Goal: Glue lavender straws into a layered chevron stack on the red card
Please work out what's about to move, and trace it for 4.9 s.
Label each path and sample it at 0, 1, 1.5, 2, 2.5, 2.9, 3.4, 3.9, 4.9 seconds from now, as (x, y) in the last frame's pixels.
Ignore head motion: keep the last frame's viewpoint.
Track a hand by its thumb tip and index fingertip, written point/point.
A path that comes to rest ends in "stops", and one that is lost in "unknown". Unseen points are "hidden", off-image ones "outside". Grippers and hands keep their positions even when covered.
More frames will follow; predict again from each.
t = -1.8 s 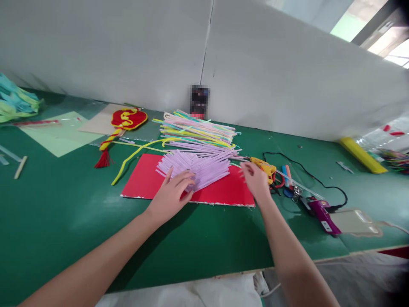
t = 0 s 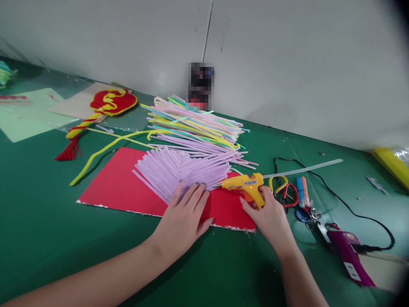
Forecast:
yellow hot glue gun: (248, 184) (246, 183) (247, 183) (247, 183) (250, 183) (251, 183) (254, 183) (258, 183) (274, 179)
right hand: (242, 198)/(252, 191) (247, 198)/(249, 188) (250, 198)/(250, 187) (250, 199)/(250, 188) (252, 198)/(253, 187) (253, 197)/(254, 187) (255, 198)/(256, 187) (258, 197)/(260, 189) (263, 188)/(269, 189)

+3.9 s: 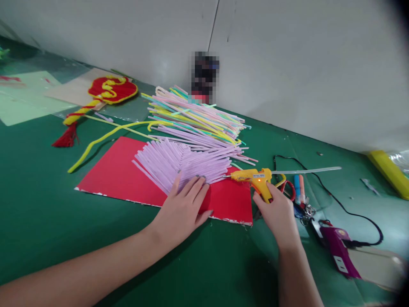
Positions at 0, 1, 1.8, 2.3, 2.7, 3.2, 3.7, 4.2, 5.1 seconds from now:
yellow hot glue gun: (257, 178) (274, 175) (279, 175) (269, 178) stops
left hand: (210, 207)/(210, 186) (216, 179)/(217, 178) (216, 180)/(217, 179) (214, 180)/(216, 179) (213, 180)/(216, 179) (209, 183)/(217, 180) (208, 180)/(213, 179) stops
right hand: (256, 192)/(258, 185) (261, 183)/(267, 185) (271, 180)/(278, 185) (261, 184)/(273, 186) (249, 168)/(245, 164) (223, 178)/(219, 177) (221, 179)/(219, 178) (222, 179)/(219, 178) (231, 175)/(229, 174)

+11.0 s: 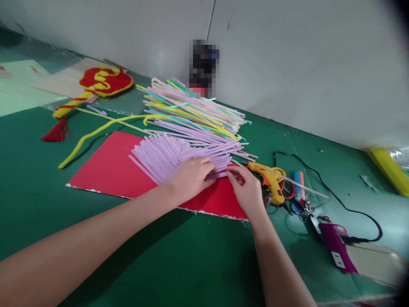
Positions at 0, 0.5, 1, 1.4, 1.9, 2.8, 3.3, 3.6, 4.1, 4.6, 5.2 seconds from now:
yellow hot glue gun: (270, 177) (270, 177) (270, 177) (270, 177) (269, 173) (258, 171) (250, 173) (251, 173) (247, 173) stops
left hand: (214, 178)/(215, 175) (207, 171)/(213, 174) (208, 174)/(213, 175) (208, 175)/(213, 175) (209, 175)/(215, 176) stops
right hand: (228, 173)/(225, 170) (228, 176)/(222, 174) (228, 179)/(222, 175) (235, 175)/(227, 169) (269, 178)/(275, 183) (249, 184)/(263, 179) (246, 186)/(257, 180) (246, 185)/(258, 180) (244, 186)/(254, 178) stops

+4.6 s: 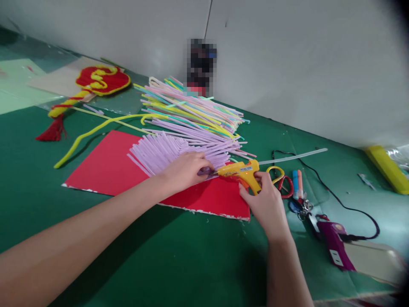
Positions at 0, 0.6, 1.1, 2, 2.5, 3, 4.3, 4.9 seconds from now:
yellow hot glue gun: (243, 171) (244, 172) (244, 172) (246, 172) (248, 172) (251, 171) (246, 171) (252, 171)
right hand: (242, 184)/(251, 177) (244, 185)/(251, 178) (245, 186)/(251, 179) (247, 186)/(253, 180) (249, 186)/(255, 181) (251, 185)/(257, 181) (248, 185)/(253, 179) (252, 185)/(258, 180)

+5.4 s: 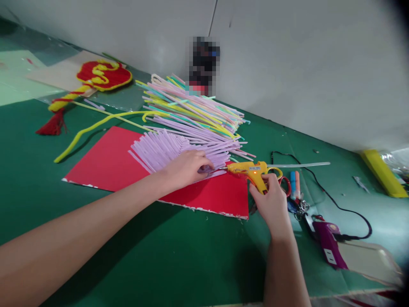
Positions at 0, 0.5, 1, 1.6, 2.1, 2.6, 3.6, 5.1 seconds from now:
yellow hot glue gun: (253, 171) (261, 170) (271, 171) (269, 172) (267, 173) (271, 177) stops
lavender straw: (213, 175) (214, 174) (213, 174) (213, 174) (213, 173) (213, 174) (198, 180) (197, 180)
right hand: (252, 184)/(258, 180) (253, 181)/(267, 181) (262, 177)/(274, 182) (263, 178)/(272, 183) (259, 177)/(271, 180) (241, 163)/(234, 159) (223, 170)/(217, 170) (220, 172)/(214, 171)

